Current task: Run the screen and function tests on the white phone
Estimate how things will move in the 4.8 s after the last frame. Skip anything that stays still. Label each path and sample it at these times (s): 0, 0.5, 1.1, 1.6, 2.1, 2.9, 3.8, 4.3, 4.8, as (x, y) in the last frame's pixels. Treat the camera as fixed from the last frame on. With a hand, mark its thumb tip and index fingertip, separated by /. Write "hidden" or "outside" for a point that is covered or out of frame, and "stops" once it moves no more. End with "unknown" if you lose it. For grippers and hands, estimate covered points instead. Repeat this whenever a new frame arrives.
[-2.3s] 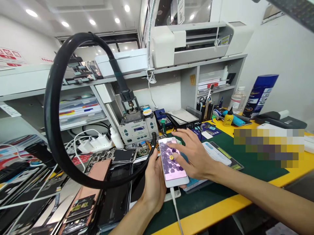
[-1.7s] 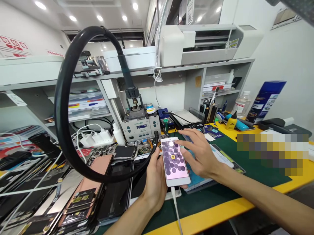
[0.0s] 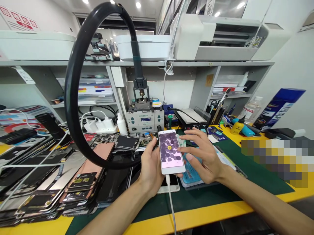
right hand: (191, 157)/(180, 151) (192, 161)/(181, 156) (187, 164)/(175, 155) (187, 167)/(176, 160) (191, 163)/(180, 159) (186, 170)/(175, 162) (189, 165)/(178, 160) (185, 177)/(171, 167) (187, 156)/(176, 147)

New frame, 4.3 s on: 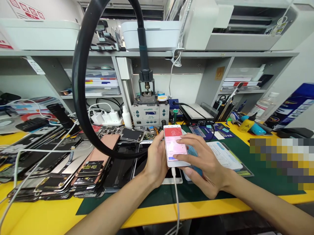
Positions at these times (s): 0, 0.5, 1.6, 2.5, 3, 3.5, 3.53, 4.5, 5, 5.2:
white smartphone with charging cable: (176, 146) (177, 145) (177, 145) (177, 145) (177, 145) (178, 145) (178, 146) (184, 141) (181, 144) (179, 143)
left hand: (167, 131)/(183, 132) (167, 132)/(184, 133) (166, 133)/(183, 133) (166, 133)/(183, 133) (167, 133)/(183, 133) (168, 132)/(184, 134) (168, 132)/(184, 134) (171, 127)/(188, 134) (172, 139)/(186, 136) (172, 141)/(185, 136)
right hand: (189, 170)/(176, 160) (192, 151)/(181, 141) (191, 154)/(180, 150) (191, 154)/(180, 150) (193, 154)/(181, 146) (194, 135)/(187, 127) (194, 136)/(186, 127) (195, 149)/(181, 133) (186, 141)/(175, 133) (183, 137)/(173, 134)

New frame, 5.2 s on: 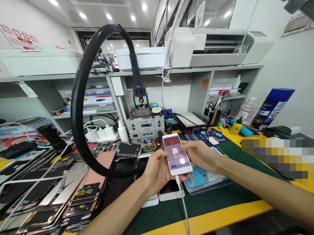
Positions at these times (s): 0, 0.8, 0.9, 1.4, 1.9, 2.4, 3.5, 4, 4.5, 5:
left hand: (170, 152)/(182, 146) (174, 159)/(181, 146) (174, 159)/(181, 146) (171, 150)/(185, 147) (170, 149)/(183, 146) (169, 149)/(183, 146) (169, 149)/(183, 146) (170, 149)/(183, 146) (170, 149)/(183, 146) (168, 147)/(183, 146)
right hand: (180, 147)/(170, 145) (187, 156)/(171, 145) (187, 156)/(172, 145) (187, 153)/(173, 143) (186, 147)/(172, 144) (185, 146)/(172, 145) stops

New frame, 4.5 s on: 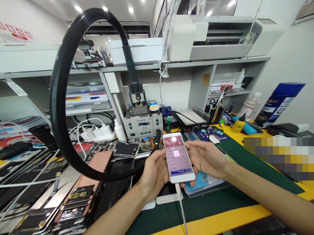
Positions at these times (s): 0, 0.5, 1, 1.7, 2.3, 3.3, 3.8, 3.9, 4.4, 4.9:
left hand: (167, 149)/(182, 147) (166, 147)/(181, 147) (168, 149)/(182, 147) (168, 147)/(182, 147) (174, 154)/(181, 149) (175, 157)/(179, 149) (175, 165)/(180, 148) (176, 166)/(180, 149) (171, 165)/(178, 149) (169, 166)/(183, 151)
right hand: (185, 143)/(170, 147) (184, 145)/(170, 146) (183, 145)/(170, 147) (183, 144)/(170, 147) (184, 153)/(171, 144) (184, 154)/(171, 144) (185, 154)/(171, 144) (185, 154)/(171, 144) (185, 155)/(171, 144) (191, 141)/(182, 132)

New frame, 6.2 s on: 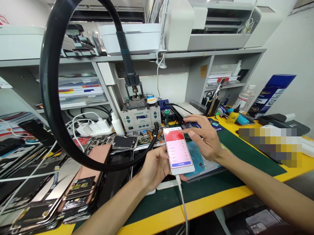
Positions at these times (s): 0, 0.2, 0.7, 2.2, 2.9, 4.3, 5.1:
left hand: (169, 156)/(182, 143) (170, 158)/(181, 143) (175, 161)/(182, 145) (177, 163)/(182, 145) (168, 147)/(180, 140) (170, 149)/(179, 141) (166, 146)/(177, 138)
right hand: (191, 132)/(180, 133) (193, 132)/(182, 133) (193, 136)/(182, 137) (192, 139)/(181, 139) (191, 147)/(182, 151) (190, 140)/(179, 141) (192, 134)/(182, 127)

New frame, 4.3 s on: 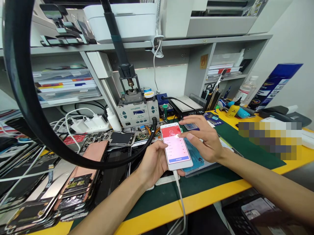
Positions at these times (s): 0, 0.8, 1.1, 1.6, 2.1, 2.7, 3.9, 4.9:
white smartphone with charging cable: (176, 146) (173, 144) (172, 142) (175, 142) (175, 143) (175, 140) (176, 140) (176, 143)
left hand: (168, 144)/(178, 136) (164, 141)/(176, 133) (161, 139)/(175, 131) (163, 141)/(177, 132) (163, 139)/(180, 136) (159, 134)/(175, 134) (168, 150)/(175, 136) (170, 154)/(178, 141)
right hand: (189, 135)/(178, 137) (191, 128)/(181, 122) (186, 135)/(174, 126) (191, 145)/(170, 134) (191, 142)/(169, 132) (194, 141)/(169, 130) (193, 139)/(170, 131) (189, 142)/(169, 135)

